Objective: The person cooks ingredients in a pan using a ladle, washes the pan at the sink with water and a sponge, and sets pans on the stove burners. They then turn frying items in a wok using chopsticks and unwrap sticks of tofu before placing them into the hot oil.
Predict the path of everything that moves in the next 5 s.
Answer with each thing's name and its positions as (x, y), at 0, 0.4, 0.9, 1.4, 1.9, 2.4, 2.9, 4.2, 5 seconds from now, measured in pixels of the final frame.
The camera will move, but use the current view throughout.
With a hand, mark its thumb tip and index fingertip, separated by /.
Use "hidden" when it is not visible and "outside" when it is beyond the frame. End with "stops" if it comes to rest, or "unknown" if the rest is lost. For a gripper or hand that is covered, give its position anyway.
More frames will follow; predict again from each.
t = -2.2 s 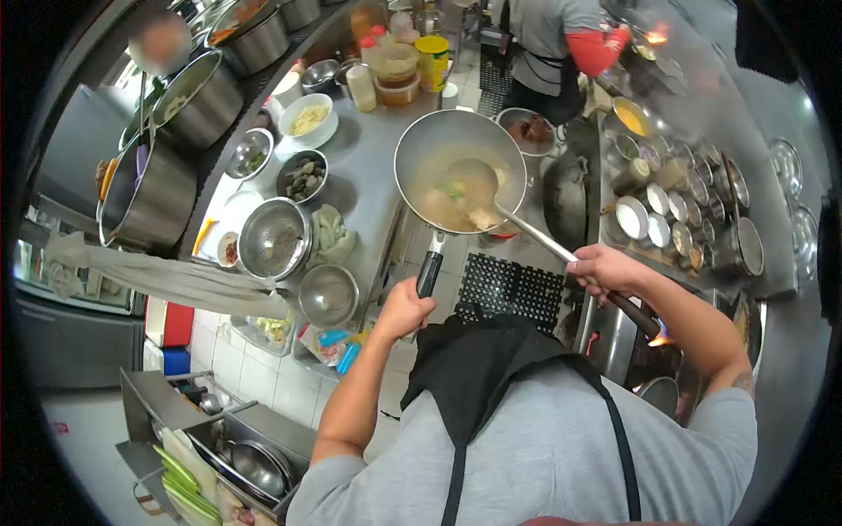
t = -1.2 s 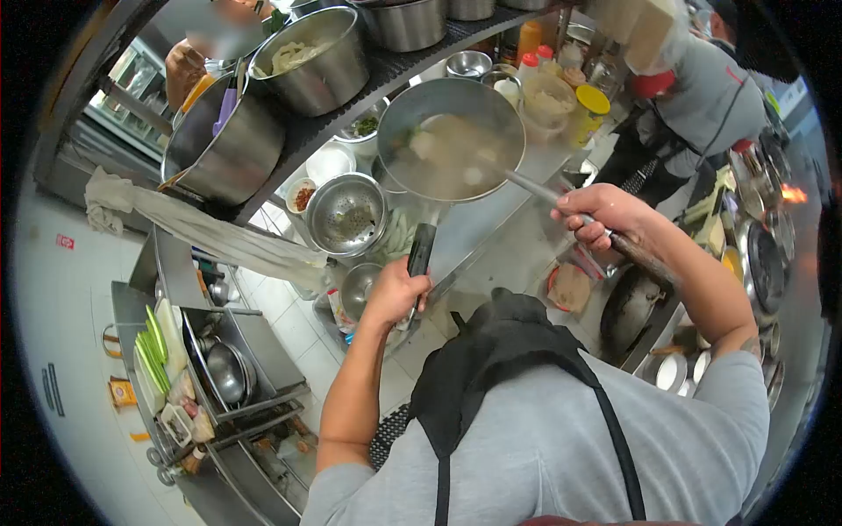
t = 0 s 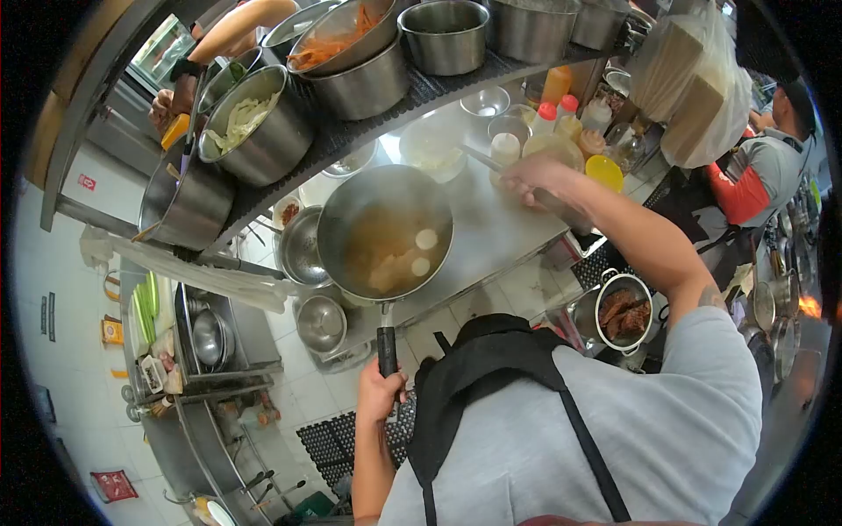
frying pan with black handle: (385, 234) (358, 243) (371, 231) (417, 202) (436, 192) (404, 189) (394, 193) (388, 228) (404, 192)
long metal ladle: (493, 164) (488, 174) (501, 184) (537, 242) (511, 272) (504, 228) (508, 201) (489, 155) (521, 212)
left hand: (404, 376)/(398, 369) (392, 384)/(386, 378) (399, 363)/(394, 359) (422, 338)/(416, 338) (435, 328)/(430, 328) (419, 320)/(414, 319) (415, 319)/(410, 317) (410, 364)/(403, 357) (411, 325)/(407, 323)
right hand: (507, 186)/(511, 188) (497, 190)/(505, 193) (533, 223)/(543, 220) (564, 273)/(577, 273) (533, 291)/(534, 299) (526, 241)/(525, 253) (536, 212)/(535, 226) (502, 180)/(514, 183) (556, 243)/(566, 238)

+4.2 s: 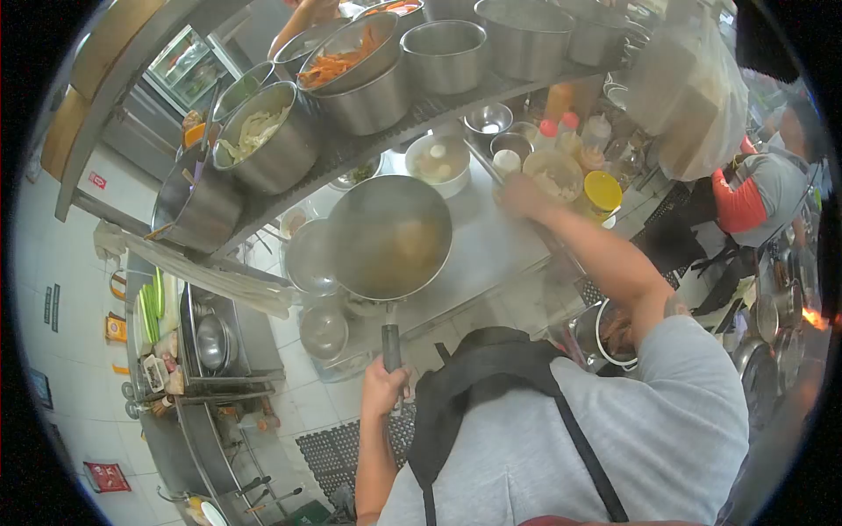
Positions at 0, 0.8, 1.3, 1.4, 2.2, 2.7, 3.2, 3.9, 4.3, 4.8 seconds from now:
frying pan with black handle: (389, 239) (406, 205) (426, 201) (421, 200) (375, 222) (349, 224) (368, 219) (391, 230) (360, 258) (339, 268)
long metal ladle: (489, 171) (518, 226) (496, 260) (494, 248) (495, 174) (500, 182) (483, 237) (476, 273) (484, 191) (485, 196)
left hand: (407, 370)/(401, 364) (410, 333)/(406, 332) (423, 329)/(420, 327) (421, 329)/(418, 326) (391, 350)/(387, 345) (375, 342)/(373, 341) (376, 340)/(374, 342) (394, 347)/(392, 350) (379, 378)/(376, 378) (369, 386)/(366, 386)
right hand: (502, 196)/(513, 199) (551, 255)/(561, 251) (520, 271)/(520, 283) (518, 260)/(518, 272) (499, 186)/(504, 196) (513, 213)/(520, 210) (509, 275)/(522, 267) (495, 283)/(494, 297) (494, 200)/(496, 212) (491, 211)/(504, 214)

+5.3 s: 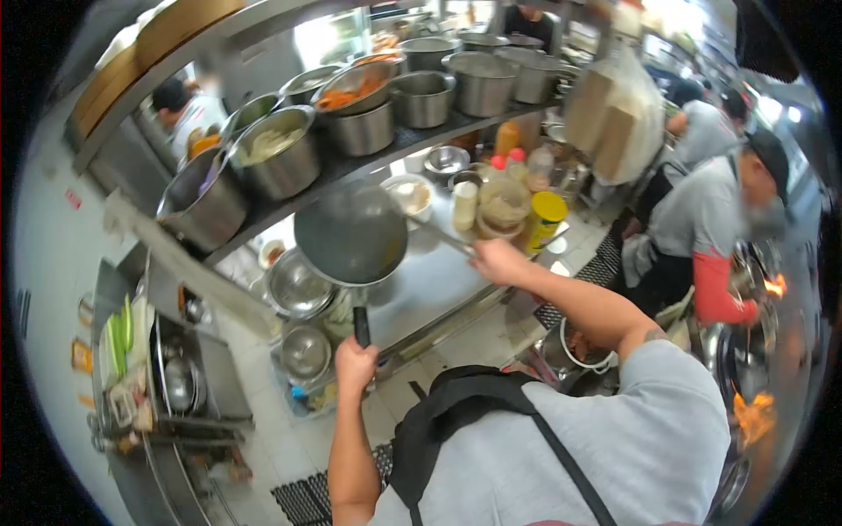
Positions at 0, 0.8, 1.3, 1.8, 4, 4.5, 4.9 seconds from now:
frying pan with black handle: (351, 235) (368, 244) (337, 282) (254, 398) (126, 506) stops
long metal ladle: (445, 238) (449, 231) (444, 202) (453, 256) hidden hidden hidden
left hand: (372, 348)/(368, 352) (391, 343)/(387, 349) (378, 407)/(373, 411) (293, 514)/(298, 524) unknown
right hand: (473, 261)/(480, 255) (476, 234)/(470, 246) (453, 217)/(451, 220) (465, 284)/(468, 281) unknown

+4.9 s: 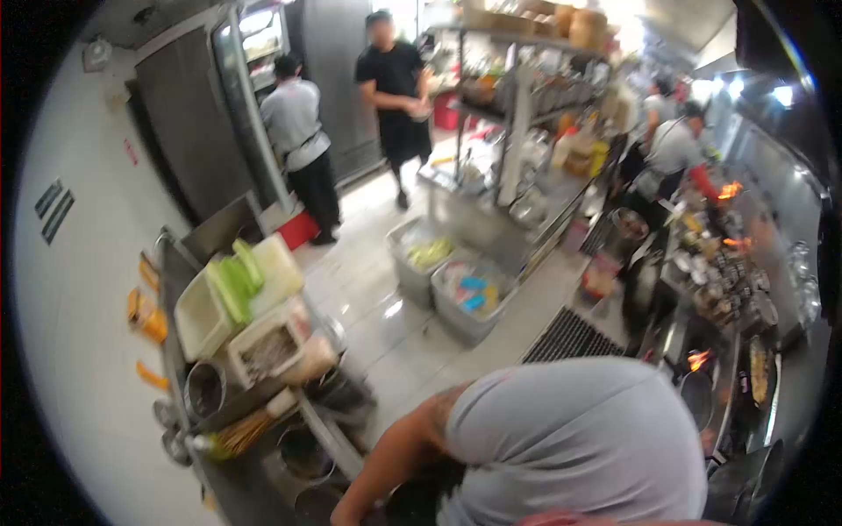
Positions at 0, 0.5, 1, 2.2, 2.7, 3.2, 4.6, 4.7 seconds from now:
frying pan with black handle: (316, 508) (316, 508) (316, 508) (316, 508) (316, 508) (316, 508) outside outside
long metal ladle: hidden (346, 521) (342, 514) hidden outside (326, 506) (274, 447) (274, 447)
green scouring pad: hidden outside outside hidden outside hidden (324, 521) (334, 514)

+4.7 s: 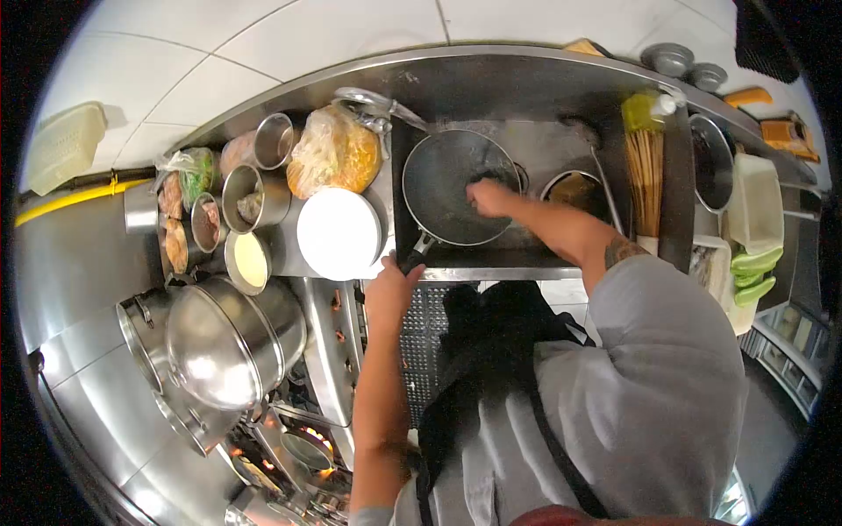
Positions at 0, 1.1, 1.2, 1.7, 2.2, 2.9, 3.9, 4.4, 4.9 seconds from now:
frying pan with black handle: (460, 188) (426, 178) (427, 179) (428, 181) (428, 183) (426, 179) (480, 227) (487, 364) (464, 524)
long metal ladle: (604, 181) (604, 181) (604, 181) (604, 181) (604, 181) (604, 181) (604, 181) (604, 181) (530, 237)
green scouring pad: (484, 181) hidden hidden (474, 148) (497, 153) hidden (518, 157) (592, 221) (587, 221)
left hand: (421, 270)/(394, 267) (416, 256)/(389, 260) (417, 257)/(390, 261) (419, 258)/(391, 262) (419, 256)/(391, 261) (419, 256)/(390, 261) (452, 278)/(442, 289) (422, 290)/(405, 285) (371, 345)/(362, 342)
right hand: (471, 202)/(465, 193) (424, 184)/(419, 179) (441, 153)/(440, 145) (460, 163)/(456, 156) (486, 185)/(486, 177) (439, 203)/(436, 200) (541, 164)/(545, 154) (613, 249)/(617, 241) (524, 287)/(531, 299)

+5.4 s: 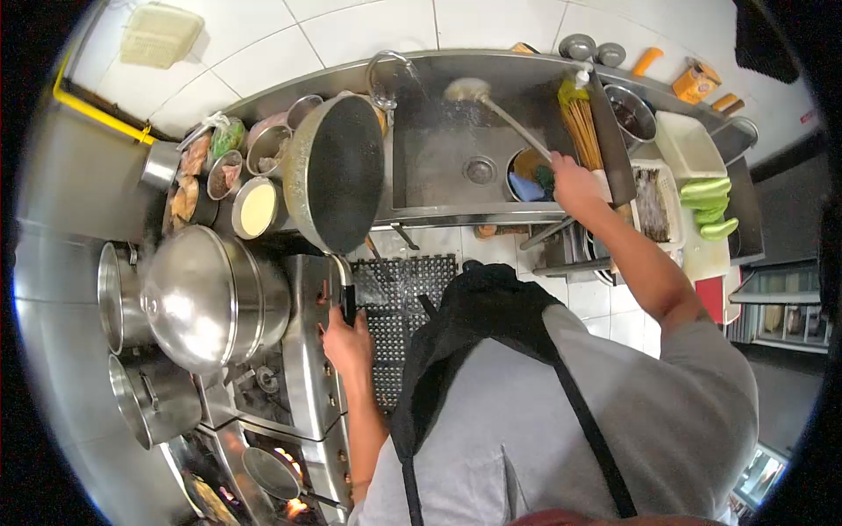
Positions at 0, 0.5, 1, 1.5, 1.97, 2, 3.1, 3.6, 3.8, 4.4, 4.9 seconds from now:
frying pan with black handle: (335, 176) (429, 198) (433, 201) (413, 227) (427, 205) stops
long metal ladle: (525, 134) (487, 120) (477, 128) (494, 108) (488, 131) (491, 132) (504, 190) (479, 124) (473, 123) stops
left hand: (360, 313)/(344, 308) (428, 314)/(424, 312) (434, 306)/(428, 312) (436, 309)/(433, 318) (437, 303)/(435, 311) (437, 304)/(434, 311) (434, 302)/(428, 307) stops
right hand: (553, 178)/(554, 167) (494, 142)/(493, 151) (483, 150)/(481, 158) (495, 137)/(480, 149) (497, 182)/(475, 176) (495, 176)/(479, 175) (526, 253)/(530, 238) (480, 158)/(481, 167) (476, 148)/(470, 155) (470, 146)/(463, 154) (469, 149)/(466, 156)

